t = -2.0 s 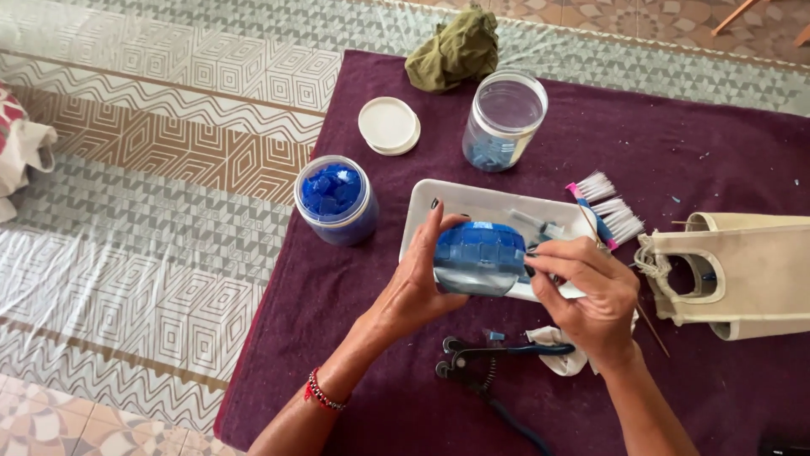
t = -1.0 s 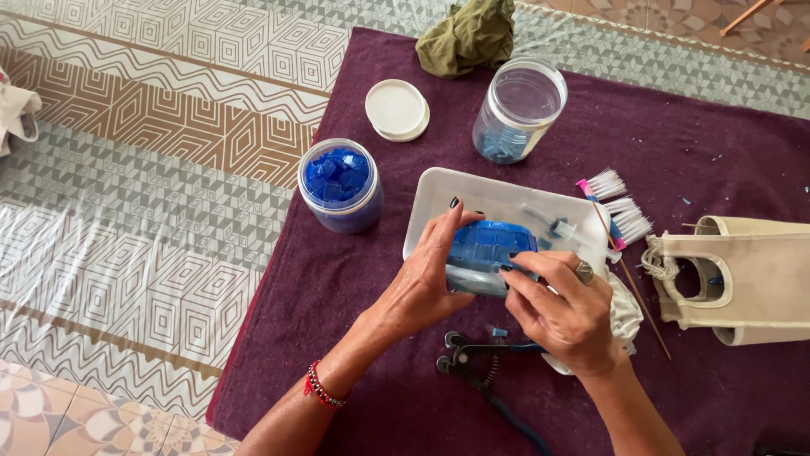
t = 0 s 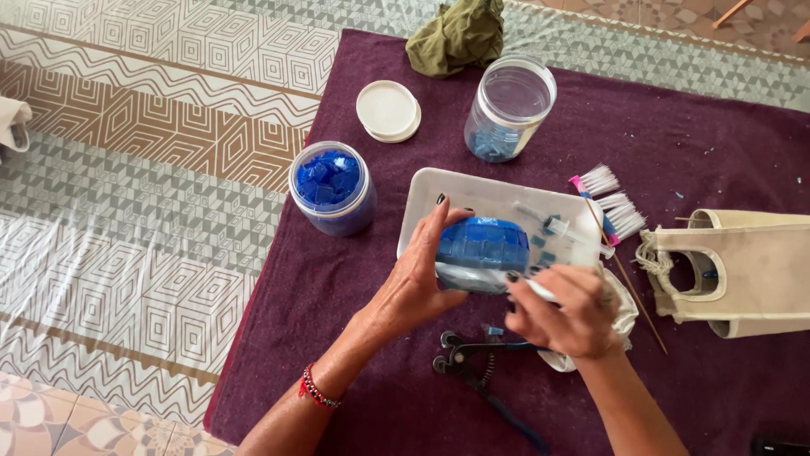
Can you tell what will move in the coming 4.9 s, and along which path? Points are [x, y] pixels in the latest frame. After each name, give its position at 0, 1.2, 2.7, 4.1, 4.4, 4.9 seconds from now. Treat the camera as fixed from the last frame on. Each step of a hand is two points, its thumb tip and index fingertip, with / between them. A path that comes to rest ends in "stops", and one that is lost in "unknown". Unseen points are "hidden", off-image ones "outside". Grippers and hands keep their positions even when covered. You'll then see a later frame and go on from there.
glass bowl with blue mosaic tiles: [481, 253] [482, 254] [483, 257] [477, 252] [484, 248] [502, 238]
left hand: [464, 283]/[445, 199] [463, 282]/[446, 199] [466, 284]/[450, 202] [486, 290]/[411, 229] [492, 297]/[428, 227] [444, 265]/[496, 231]
right hand: [513, 305]/[517, 287] [509, 302]/[529, 264] [506, 317]/[486, 267] [474, 305]/[533, 232] [488, 294]/[529, 247] [565, 230]/[504, 221]

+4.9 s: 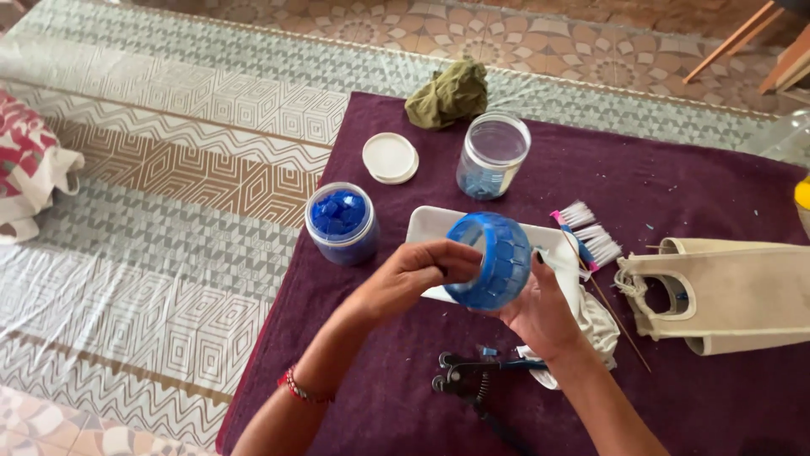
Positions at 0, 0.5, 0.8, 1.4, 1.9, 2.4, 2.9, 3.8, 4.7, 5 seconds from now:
glass bowl with blue mosaic tiles: [489, 261] [480, 279] [493, 268] [504, 289] [490, 288] [488, 286] [489, 288] [484, 280] stops
left hand: [438, 284]/[482, 253] [492, 296]/[505, 287] [507, 301]/[510, 294] [427, 293]/[515, 267] [447, 307]/[501, 264] [454, 306]/[497, 261] [461, 314]/[500, 266] [497, 329]/[504, 294] [513, 340]/[516, 309] [516, 344]/[514, 315]
right hand: [542, 253]/[491, 248] [519, 269]/[502, 241] [547, 251]/[506, 238] [599, 250]/[514, 222] [487, 358]/[504, 275] [513, 346]/[508, 292] [513, 347]/[518, 292] [517, 352]/[505, 282] [535, 338]/[509, 289] [544, 337]/[512, 292]

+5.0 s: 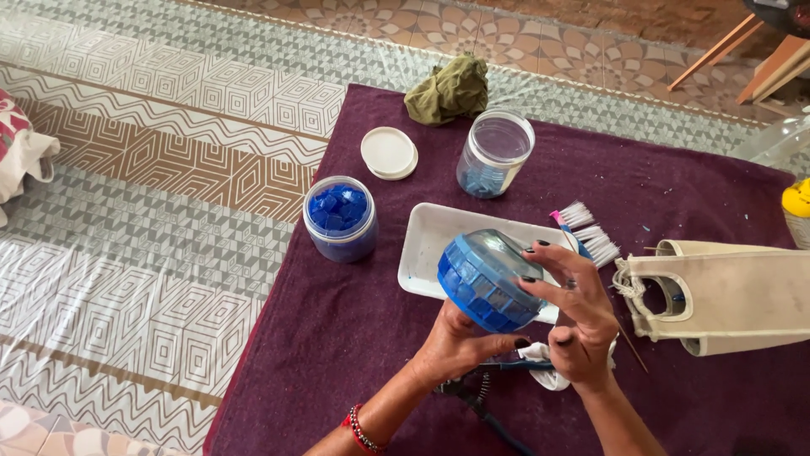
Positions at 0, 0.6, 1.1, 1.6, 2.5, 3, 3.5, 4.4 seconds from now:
glass bowl with blue mosaic tiles: [491, 280] [494, 282] [494, 285] [493, 286] [495, 293] [496, 296] [497, 297] [514, 294]
left hand: [523, 342]/[521, 313] [528, 338]/[526, 322] [532, 331]/[528, 298] [526, 327]/[524, 316] [532, 323]/[534, 318] [528, 321]/[533, 319] [524, 319]/[532, 320] [511, 323]/[522, 328]
right hand: [560, 335]/[522, 289] [552, 326]/[521, 288] [548, 337]/[519, 287] [542, 336]/[521, 294] [546, 345]/[514, 304] [532, 344]/[513, 302] [535, 348]/[519, 296] [551, 260]/[509, 239]

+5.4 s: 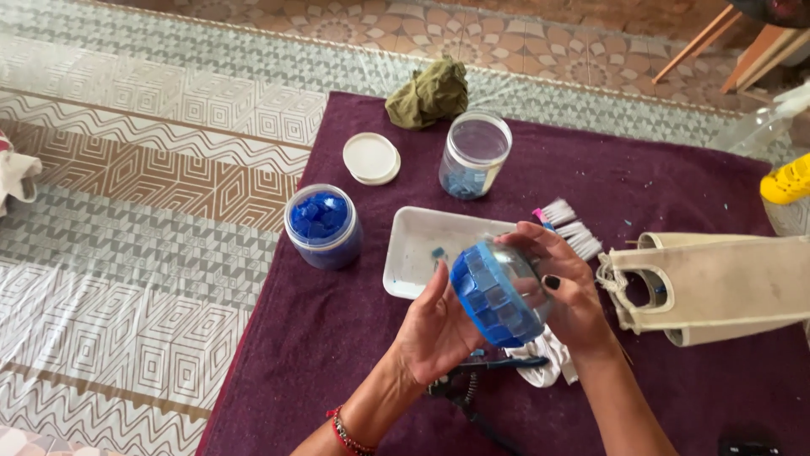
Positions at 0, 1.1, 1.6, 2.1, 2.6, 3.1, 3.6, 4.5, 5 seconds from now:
glass bowl with blue mosaic tiles: [501, 293] [483, 288] [476, 276] [475, 277] [474, 275] [471, 274] [470, 275] [475, 288] [476, 286]
left hand: [443, 261]/[506, 257] [449, 303]/[493, 264] [461, 300]/[481, 268] [467, 305]/[482, 267] [471, 309]/[483, 275] [479, 319]/[490, 283] [473, 314]/[485, 279] [476, 322]/[484, 294] [477, 322]/[487, 288]
right hand: [545, 279]/[520, 227] [526, 304]/[508, 260] [523, 306]/[499, 280] [517, 305]/[494, 281] [517, 306]/[497, 282] [518, 308]/[496, 283] [509, 312]/[499, 289] [497, 329]/[501, 280] [483, 338]/[500, 282]

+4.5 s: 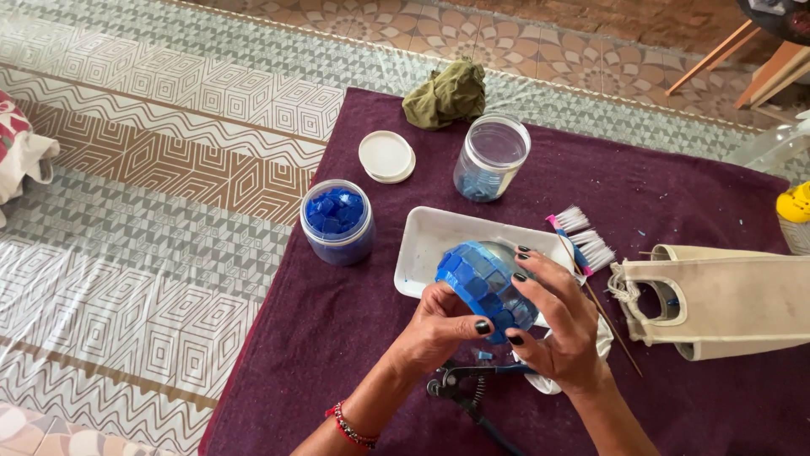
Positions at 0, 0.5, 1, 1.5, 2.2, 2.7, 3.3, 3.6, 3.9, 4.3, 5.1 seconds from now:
left hand: [491, 324]/[498, 296] [491, 324]/[501, 290] [489, 324]/[500, 291] [489, 325]/[501, 290] [490, 324]/[502, 293] [486, 326]/[497, 297] [491, 334]/[499, 308] [491, 336]/[500, 313] [495, 340]/[506, 316] [500, 343]/[508, 320] [513, 347]/[516, 332]
right hand: [511, 332]/[517, 283] [496, 341]/[515, 285] [499, 357]/[535, 270] [493, 355]/[516, 283] [491, 348]/[514, 284] [496, 360]/[532, 277] [496, 357]/[532, 282] [490, 359]/[521, 294] [506, 384]/[519, 282] [495, 375]/[515, 279] [502, 369]/[514, 267]

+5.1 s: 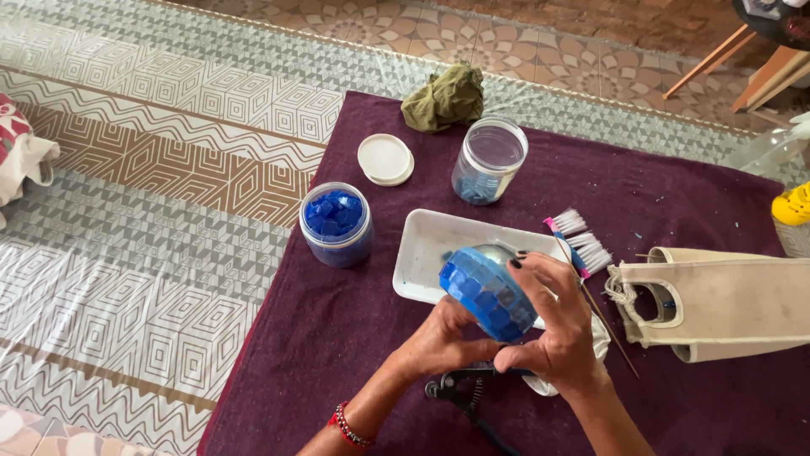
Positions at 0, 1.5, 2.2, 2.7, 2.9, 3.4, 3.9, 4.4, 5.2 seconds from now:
glass bowl with blue mosaic tiles: [490, 291] [497, 299] [493, 270] [514, 257] [528, 253] [547, 251] [533, 244] [536, 214] [580, 229]
left hand: [510, 348]/[514, 334] [486, 352]/[509, 296] [517, 260]/[522, 285] [540, 333]/[553, 237] [529, 337]/[547, 228] [492, 291]/[498, 180] [498, 288]/[497, 187] [532, 272]/[462, 167] [578, 304]/[463, 183]
right hand: [500, 370]/[512, 269] [560, 258]/[507, 252] [525, 267]/[495, 268] [534, 267]/[509, 260] [543, 268]/[506, 246] [566, 268]/[519, 244] [549, 271]/[522, 246] [537, 278]/[564, 235] [561, 286]/[583, 245]

